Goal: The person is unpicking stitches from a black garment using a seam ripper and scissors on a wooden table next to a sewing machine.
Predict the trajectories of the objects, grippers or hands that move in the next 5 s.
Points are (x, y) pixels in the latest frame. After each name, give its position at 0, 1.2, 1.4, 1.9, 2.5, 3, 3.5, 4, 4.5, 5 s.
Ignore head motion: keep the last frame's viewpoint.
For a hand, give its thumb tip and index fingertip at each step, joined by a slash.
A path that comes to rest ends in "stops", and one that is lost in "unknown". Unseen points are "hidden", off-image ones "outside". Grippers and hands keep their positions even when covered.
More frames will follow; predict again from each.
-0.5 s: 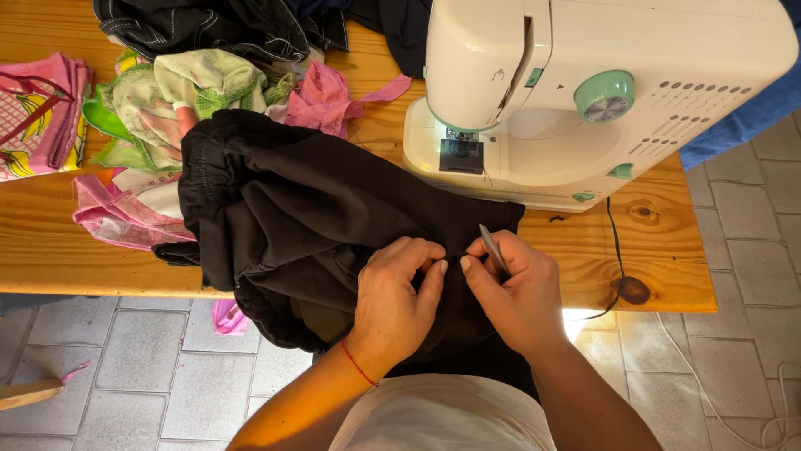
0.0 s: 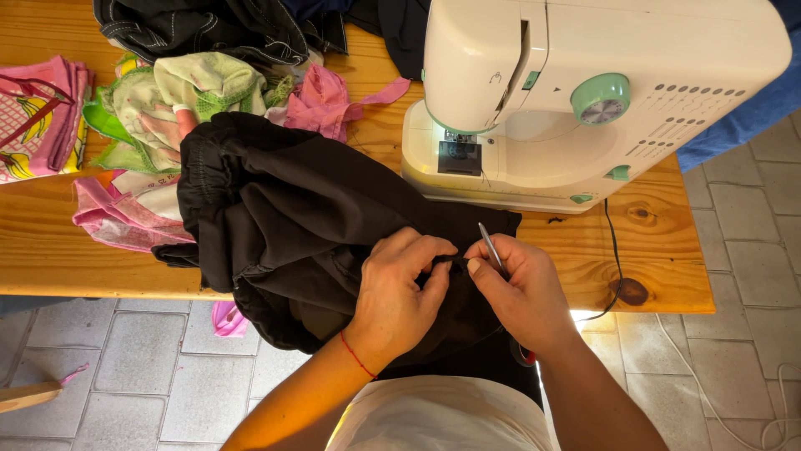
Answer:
metal scissors with red handles: (502, 267) (499, 269) (496, 269) (498, 269) (500, 270) (511, 269) (513, 276) (510, 280) (522, 275) (532, 276)
left hand: (441, 263)/(452, 255) (452, 254)/(459, 256) (447, 250)/(457, 258) (447, 260)/(454, 255) (452, 259)/(463, 259) (468, 286)/(445, 264) (444, 263)/(456, 260) (460, 272)/(449, 282) (462, 283)/(452, 275) (472, 275)/(472, 258)
right hand: (472, 258)/(463, 268) (469, 261)/(460, 267) (467, 262)/(460, 270) (468, 261)/(462, 272) (480, 270)/(459, 264) (471, 278)/(488, 284) (471, 274)/(475, 275) (478, 277)/(469, 280) (486, 279)/(493, 282) (498, 271)/(491, 266)

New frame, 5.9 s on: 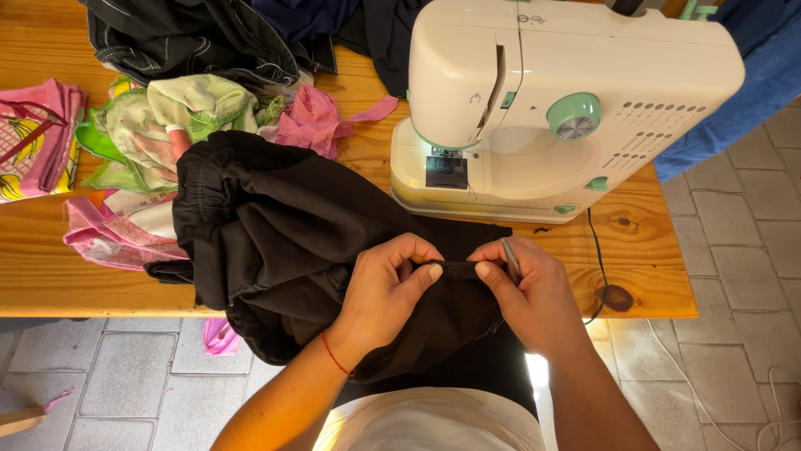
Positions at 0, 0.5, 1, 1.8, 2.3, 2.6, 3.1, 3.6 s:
left hand: (434, 267)/(438, 267) (434, 266)/(440, 266) (454, 274)/(455, 260) (447, 266)/(442, 274) (445, 264)/(446, 266) (435, 266)/(446, 263) (446, 271)/(448, 269) (442, 267)/(446, 264)
right hand: (479, 261)/(471, 261) (464, 265)/(463, 260) (465, 262)/(458, 267) (473, 261)/(466, 265) (472, 258)/(467, 265) (475, 256)/(471, 263) (474, 264)/(475, 268) (469, 262)/(462, 269)

